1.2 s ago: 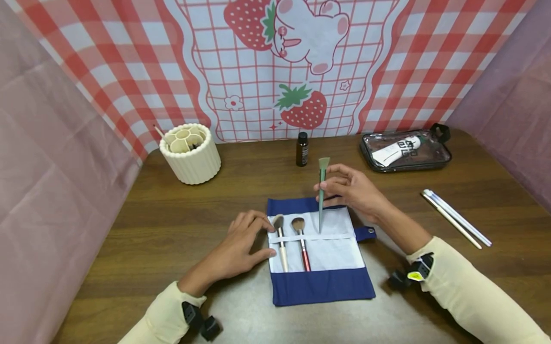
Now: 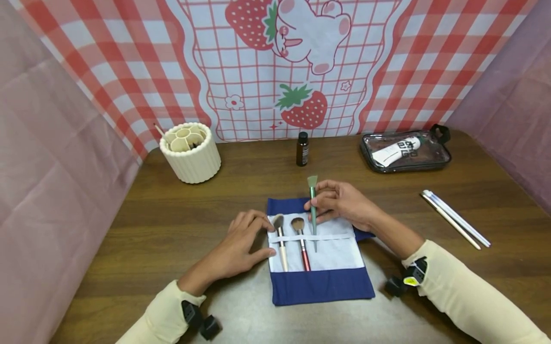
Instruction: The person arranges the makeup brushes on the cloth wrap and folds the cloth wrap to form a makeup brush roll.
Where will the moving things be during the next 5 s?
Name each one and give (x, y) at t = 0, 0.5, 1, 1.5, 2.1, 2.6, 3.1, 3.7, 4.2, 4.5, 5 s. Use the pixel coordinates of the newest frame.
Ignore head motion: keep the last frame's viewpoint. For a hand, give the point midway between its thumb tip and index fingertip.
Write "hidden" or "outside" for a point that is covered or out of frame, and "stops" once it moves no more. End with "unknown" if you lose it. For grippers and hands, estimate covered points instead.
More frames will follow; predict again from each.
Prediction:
green makeup brush: (313, 213) (313, 217) (314, 226) (316, 230) (316, 235) (317, 241) stops
right hand: (312, 196) (311, 202) (312, 209) (312, 211) (315, 220) (317, 226) (323, 225) (374, 196) (431, 194) (442, 205) (438, 212)

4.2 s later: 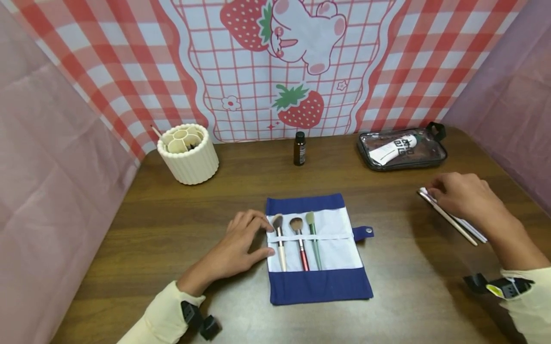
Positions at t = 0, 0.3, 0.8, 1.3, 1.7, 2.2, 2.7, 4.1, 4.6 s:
thin cream makeup brush: (448, 218) (448, 218) (447, 220) (444, 222) (438, 217) (420, 202) (404, 196) (337, 194) (327, 202)
right hand: (427, 191) (438, 203) (434, 209) (434, 211) (428, 202) (409, 183) (399, 178) (336, 175) (325, 180)

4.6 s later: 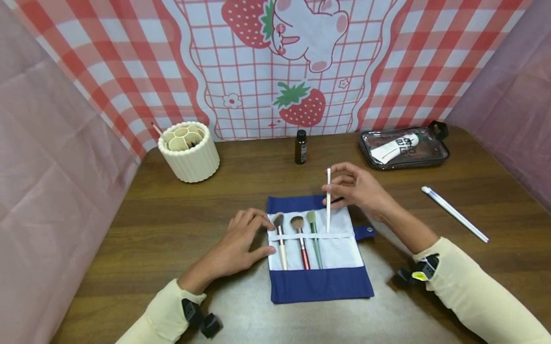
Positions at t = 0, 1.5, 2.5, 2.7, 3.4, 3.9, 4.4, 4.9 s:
thin cream makeup brush: (328, 201) (326, 225) (329, 242) stops
right hand: (327, 179) (324, 198) (327, 223) (328, 223) (401, 183) (441, 194) (438, 206) (435, 200)

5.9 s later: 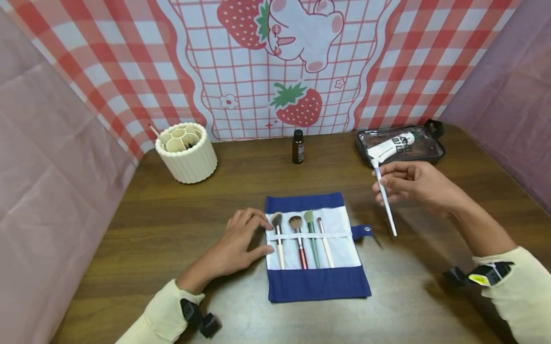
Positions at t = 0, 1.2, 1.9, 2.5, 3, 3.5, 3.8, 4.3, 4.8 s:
lavender makeup brush with white bristles: (385, 198) (331, 195) (329, 206) (331, 220) (332, 222) (334, 234) (335, 238) stops
right hand: (378, 179) (330, 180) (326, 189) (328, 202) (327, 199) (330, 213) (332, 221) (333, 222) (363, 193)

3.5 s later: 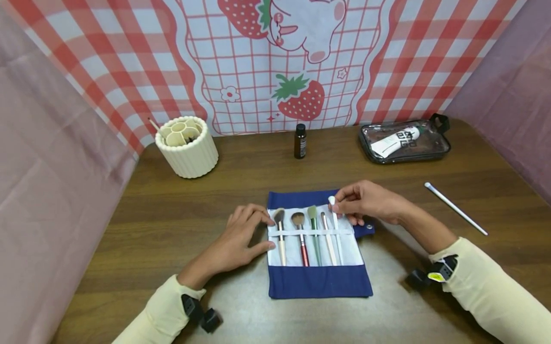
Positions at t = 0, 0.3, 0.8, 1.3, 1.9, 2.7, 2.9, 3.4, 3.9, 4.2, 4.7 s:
slim lavender makeup brush: (455, 208) (455, 208) (455, 208) (455, 208) (455, 208) (450, 205) (437, 199) (412, 193) (384, 181) (370, 175) (349, 183)
right hand: (333, 208) (335, 217) (336, 218) (367, 188) (435, 186) (433, 188) (421, 180) (403, 173) (379, 159) (367, 155) (346, 166)

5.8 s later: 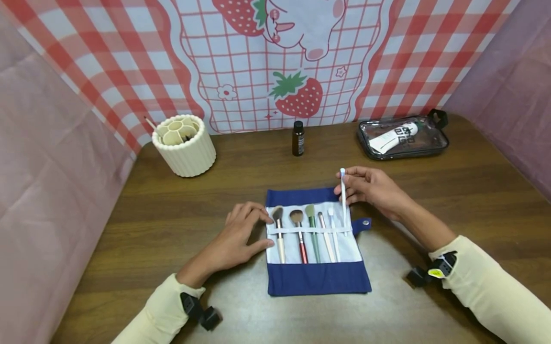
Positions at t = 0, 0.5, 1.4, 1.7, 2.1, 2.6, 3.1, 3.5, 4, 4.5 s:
green makeup brush: (314, 233) (314, 233) (314, 233) (314, 233) (314, 233) (314, 233) (314, 233) (314, 233) (317, 228) (314, 209)
thin cream makeup brush: (327, 237) (327, 237) (327, 237) (327, 237) (327, 237) (327, 237) (327, 237) (327, 232) (327, 225) (320, 202)
lavender makeup brush with white bristles: (335, 234) (335, 234) (335, 234) (335, 234) (335, 234) (335, 234) (335, 234) (335, 229) (335, 222) (323, 194)
slim lavender makeup brush: (343, 201) (343, 205) (345, 222) (344, 226) (345, 231) (344, 234) (345, 236) (345, 229) (344, 220) (326, 190)
blue and white cloth brush wrap: (314, 240) (314, 240) (314, 240) (314, 240) (314, 240) (314, 240) (314, 240) (315, 241) (317, 237) (314, 215)
cream makeup brush with angled brown bristles: (280, 235) (280, 235) (280, 235) (280, 235) (280, 235) (280, 235) (280, 235) (280, 235) (286, 237) (301, 236)
red-handled makeup brush: (301, 236) (301, 236) (301, 236) (301, 236) (301, 236) (301, 236) (301, 236) (301, 236) (306, 233) (310, 219)
left hand: (272, 233) (272, 233) (272, 233) (272, 233) (272, 233) (272, 233) (272, 230) (272, 208) (270, 214) (264, 233)
right hand: (339, 177) (338, 180) (340, 199) (340, 203) (340, 209) (342, 218) (345, 205) (308, 245) (304, 267) (337, 238)

